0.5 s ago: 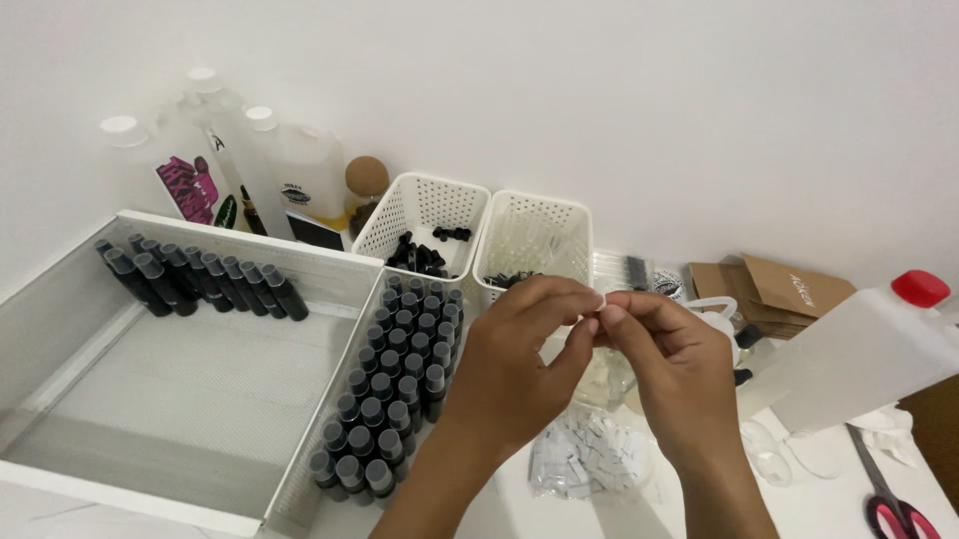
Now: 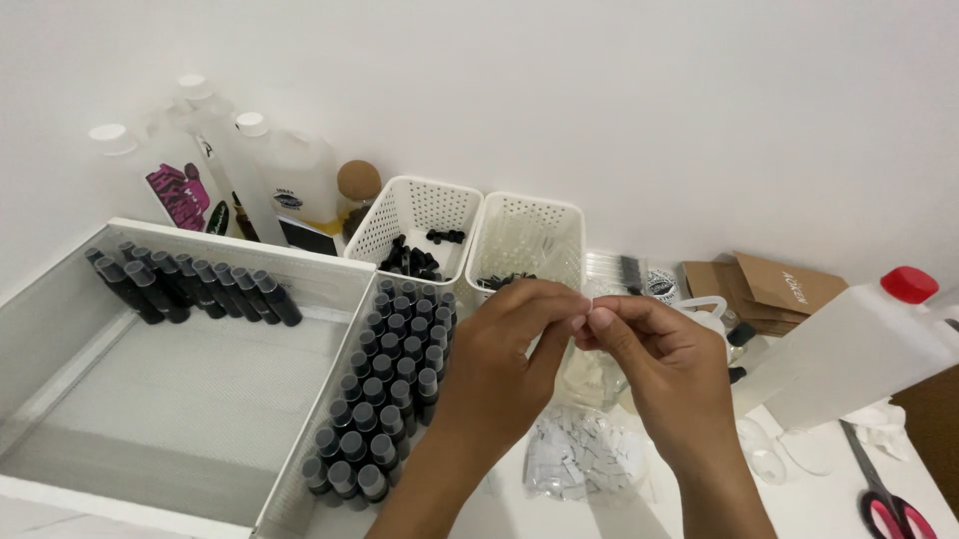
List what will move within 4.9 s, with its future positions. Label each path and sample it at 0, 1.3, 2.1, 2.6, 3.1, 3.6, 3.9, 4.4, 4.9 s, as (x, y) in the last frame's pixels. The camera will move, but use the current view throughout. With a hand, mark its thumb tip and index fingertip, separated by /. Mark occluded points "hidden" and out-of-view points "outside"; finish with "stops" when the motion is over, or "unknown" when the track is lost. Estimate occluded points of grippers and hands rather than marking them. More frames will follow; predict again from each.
black spray bottle with clear cap: (427, 395) (427, 395) hidden hidden hidden hidden hidden (439, 392) (500, 335)
clear label sticker with white lettering: (589, 305) (595, 312) (510, 285) (501, 289) (565, 310) (574, 323) (610, 305) (589, 298) (562, 284)
small white sticker backing paper: (589, 305) (595, 315) (530, 396) (527, 408) hidden hidden hidden hidden hidden
left hand: (576, 315)/(586, 309) (585, 319)/(592, 315) (499, 283)/(502, 294) (486, 277)/(495, 293) (514, 307)/(536, 308) (534, 321)/(550, 309) (449, 385)/(434, 366) (441, 388)/(428, 383) (476, 295)/(474, 280)
right hand: (597, 316)/(585, 315) (602, 315)/(592, 325) (547, 391)/(540, 403) (529, 401)/(523, 412) (591, 312)/(552, 343) (593, 325)/(587, 343) (632, 306)/(622, 315) (600, 325)/(599, 295) (531, 370)/(567, 285)

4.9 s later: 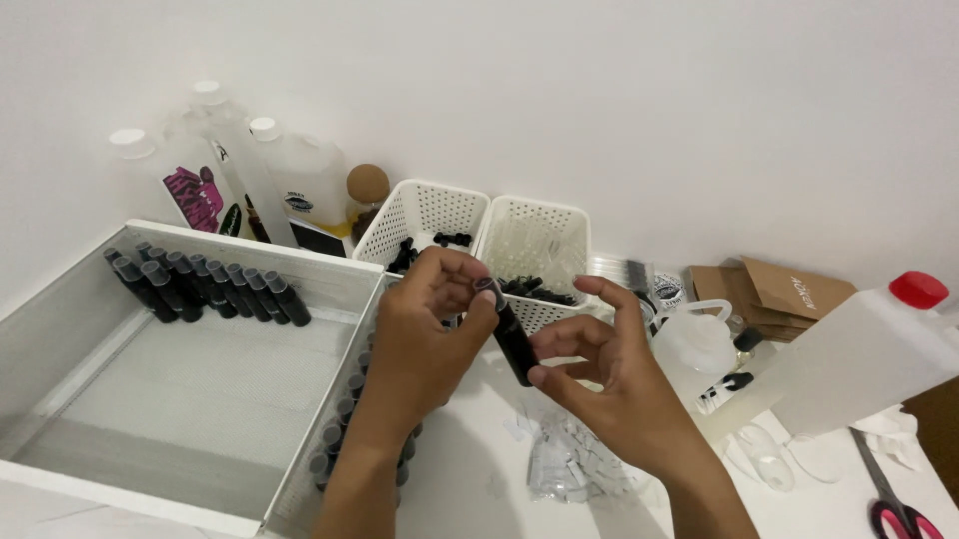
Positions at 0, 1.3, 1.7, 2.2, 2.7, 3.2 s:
black spray bottle with clear cap: (508, 332) (527, 269) (552, 276) (559, 282) (561, 285) (571, 280)
clear label sticker with white lettering: (569, 284) (605, 264) (605, 264) (580, 299) (568, 305) (571, 304)
left hand: (485, 295)/(483, 279) (503, 282)/(526, 264) (541, 290)/(556, 269) (541, 294)/(562, 281) (549, 308)/(570, 286) (569, 321)/(585, 266)
right hand: (538, 369)/(574, 286) (560, 326)/(616, 268) (560, 330)/(616, 266) (599, 306)/(589, 308) (586, 311)/(571, 305) (588, 310)/(581, 315)

